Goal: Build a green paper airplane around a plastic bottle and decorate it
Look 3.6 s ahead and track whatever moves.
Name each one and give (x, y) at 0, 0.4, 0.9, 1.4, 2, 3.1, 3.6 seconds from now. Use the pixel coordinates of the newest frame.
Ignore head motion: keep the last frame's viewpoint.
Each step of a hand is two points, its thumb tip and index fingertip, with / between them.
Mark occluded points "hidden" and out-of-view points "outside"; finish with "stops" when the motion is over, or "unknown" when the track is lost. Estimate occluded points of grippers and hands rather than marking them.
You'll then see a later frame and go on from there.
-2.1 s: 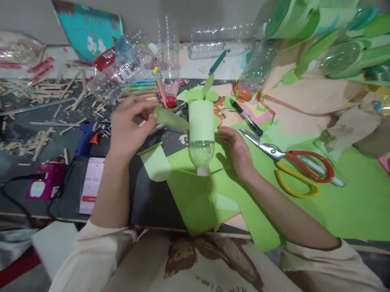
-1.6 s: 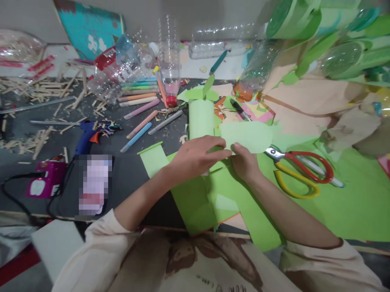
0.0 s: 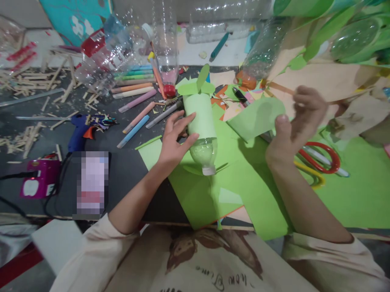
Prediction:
light green rounded paper wing: (256, 118) (253, 119) (253, 119) (253, 119) (253, 119) (253, 119) (247, 110)
left hand: (198, 135)/(194, 117) (202, 135)/(196, 116) (202, 134)/(196, 113) (203, 136)/(197, 115) (200, 136)/(195, 116) (196, 140)/(203, 133) (199, 143)/(203, 133)
right hand: (278, 119)/(280, 111) (200, 158)/(213, 126) (202, 157)/(214, 124) (201, 159)/(212, 125) (201, 160)/(214, 123) (257, 152)/(252, 141) (238, 126)/(234, 120)

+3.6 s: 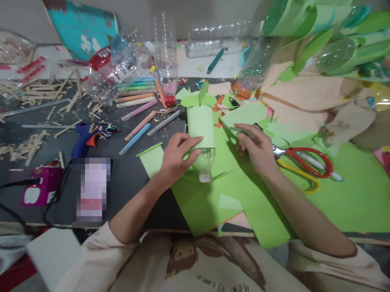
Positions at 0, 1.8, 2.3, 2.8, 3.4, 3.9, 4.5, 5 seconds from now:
light green rounded paper wing: (244, 118) (246, 130) (249, 126) (248, 128) (244, 127) (245, 127) (244, 128) (243, 130)
blue hot glue gun: (85, 134) (85, 134) (77, 123) (173, 124) (178, 134) stops
left hand: (198, 149)/(202, 140) (122, 128)/(117, 135) (89, 134)/(77, 139) (177, 141)/(162, 121) (178, 146)/(171, 140) stops
right hand: (236, 133)/(232, 127) (230, 138)/(229, 142) (232, 133)/(232, 144) (234, 133)/(231, 152) (230, 133)/(230, 156) (231, 134)/(229, 156) (230, 135)/(230, 157) (228, 136)/(236, 159)

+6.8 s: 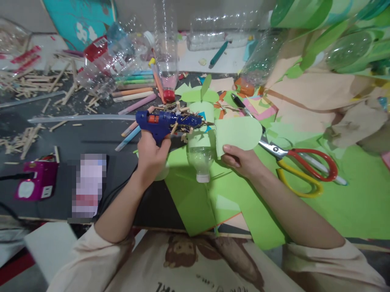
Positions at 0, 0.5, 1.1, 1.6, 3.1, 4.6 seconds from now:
blue hot glue gun: (163, 122) (161, 121) (168, 127) (170, 127) (162, 122) hidden
left hand: (167, 135)/(159, 124) (166, 134)/(157, 119) (175, 141)/(167, 126) (173, 142)/(167, 134) (169, 136)/(161, 118) unknown

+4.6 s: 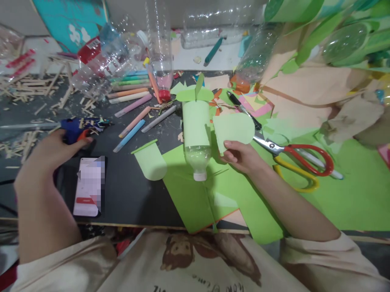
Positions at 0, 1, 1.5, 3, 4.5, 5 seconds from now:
right hand: (223, 143)/(233, 156) (219, 135)/(216, 136) (217, 137)/(217, 133) (214, 137)/(216, 141) (212, 146)/(214, 145) (211, 147)/(209, 147)

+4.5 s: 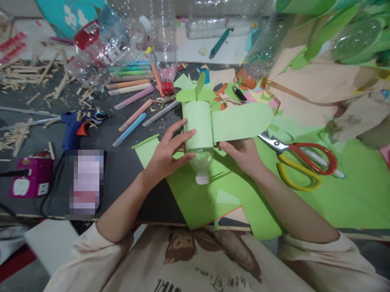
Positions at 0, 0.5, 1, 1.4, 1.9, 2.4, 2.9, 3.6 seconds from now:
right hand: (216, 142)/(218, 141) (215, 143)/(213, 143) (214, 145)/(210, 136) (214, 145)/(208, 136) (214, 145)/(208, 133) (213, 148)/(210, 127) (213, 147)/(210, 123) (212, 147)/(209, 119)

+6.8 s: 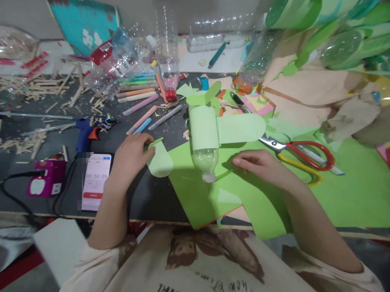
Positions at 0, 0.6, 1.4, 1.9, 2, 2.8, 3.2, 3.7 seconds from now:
light green rounded paper wing: (160, 159) (235, 140) (253, 134) (251, 133) (252, 134) (252, 135) (249, 135) (248, 136)
blue hot glue gun: (87, 128) (87, 128) (89, 127) (69, 111) (64, 108) (176, 134) (177, 135) (177, 137)
left hand: (151, 147)/(153, 146) (212, 150)/(210, 154) (100, 136)/(81, 131) unknown
right hand: (229, 161)/(234, 171) (237, 157)/(225, 174) (230, 147)/(237, 167) (235, 140)/(237, 163) (235, 140)/(236, 162) (234, 144)/(228, 156) (232, 145)/(226, 159) (232, 145)/(230, 163)

